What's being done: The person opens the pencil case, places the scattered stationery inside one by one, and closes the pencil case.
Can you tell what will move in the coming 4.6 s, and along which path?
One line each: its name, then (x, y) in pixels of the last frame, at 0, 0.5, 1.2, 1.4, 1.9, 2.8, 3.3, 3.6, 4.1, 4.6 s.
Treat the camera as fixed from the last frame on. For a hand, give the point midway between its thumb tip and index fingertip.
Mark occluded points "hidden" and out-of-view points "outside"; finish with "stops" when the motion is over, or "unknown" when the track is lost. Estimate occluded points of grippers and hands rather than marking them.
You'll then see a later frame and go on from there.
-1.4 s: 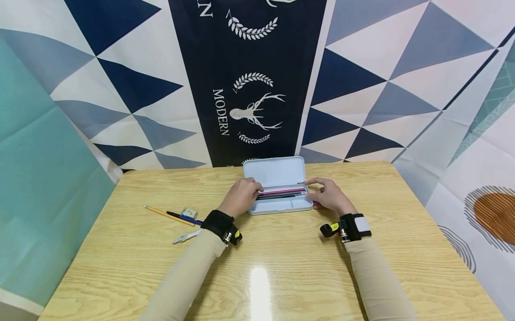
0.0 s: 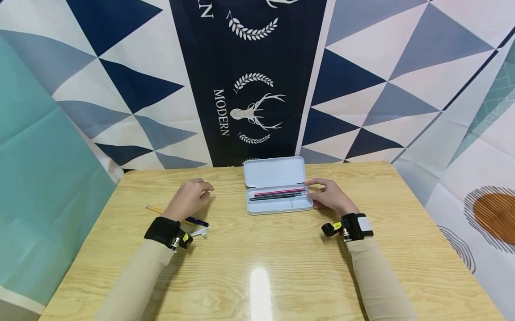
small white eraser with printed sleeve: (190, 213) (190, 213) (190, 213) (190, 213) (191, 213) (191, 213) (191, 212) (191, 209) (190, 199) (187, 191)
left hand: (220, 193) (204, 197) (199, 206) (200, 208) (200, 214) (200, 215) (199, 213) (200, 210) (198, 202) (195, 192)

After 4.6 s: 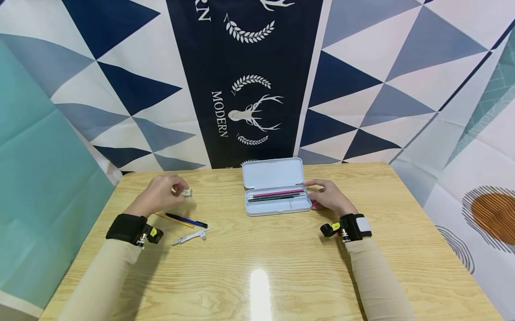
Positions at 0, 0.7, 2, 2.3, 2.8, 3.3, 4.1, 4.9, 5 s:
small white eraser with printed sleeve: (186, 193) (199, 196) (242, 198) (253, 199) (270, 198) (281, 197) (292, 189) (299, 193) (299, 195)
left hand: (194, 194) (209, 198) (249, 199) (260, 200) (277, 198) (288, 197) (299, 189) (307, 194) (308, 195)

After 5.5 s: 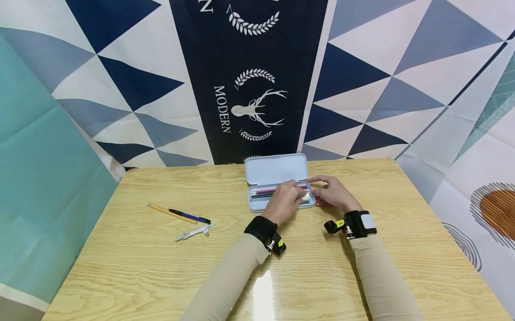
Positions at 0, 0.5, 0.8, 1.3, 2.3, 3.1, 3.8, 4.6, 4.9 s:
left hand: (313, 198) (311, 200) (309, 201) (309, 200) (310, 198) (295, 194) (275, 196) (253, 204) (243, 206)

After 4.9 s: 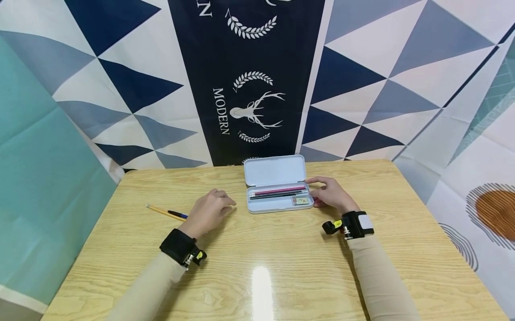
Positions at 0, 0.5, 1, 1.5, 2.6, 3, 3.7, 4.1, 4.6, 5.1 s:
blue pen with black cap: (183, 216) (183, 216) (183, 216) (183, 216) (188, 218) (189, 216) (190, 215) (185, 209) (187, 203) (191, 196)
left hand: (241, 207) (229, 212) (216, 214) (205, 212) (187, 212) (188, 214) (187, 214) (182, 208) (182, 204) (183, 202)

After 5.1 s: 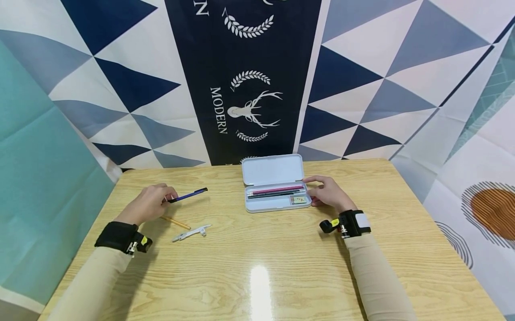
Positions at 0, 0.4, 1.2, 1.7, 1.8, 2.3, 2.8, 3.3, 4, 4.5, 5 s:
blue pen with black cap: (188, 195) (191, 194) (211, 194) (227, 190) (231, 190) (250, 186) (265, 185) (274, 184) (277, 188) (279, 192) (278, 192)
left hand: (181, 202) (184, 201) (204, 199) (221, 195) (225, 194) (244, 190) (258, 189) (267, 187) (272, 191) stops

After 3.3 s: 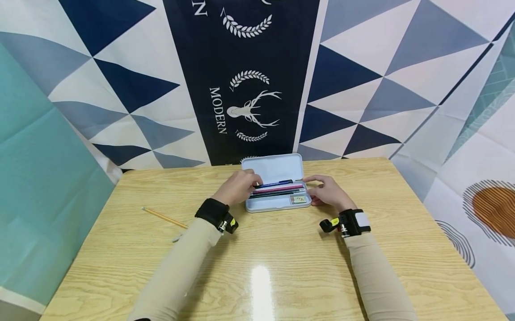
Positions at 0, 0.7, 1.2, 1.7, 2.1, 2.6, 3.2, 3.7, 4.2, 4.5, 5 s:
left hand: (267, 187) (272, 191) (271, 192) (270, 193) (269, 192) (268, 190) (256, 193) (240, 197) (220, 200) (212, 202) (193, 205)

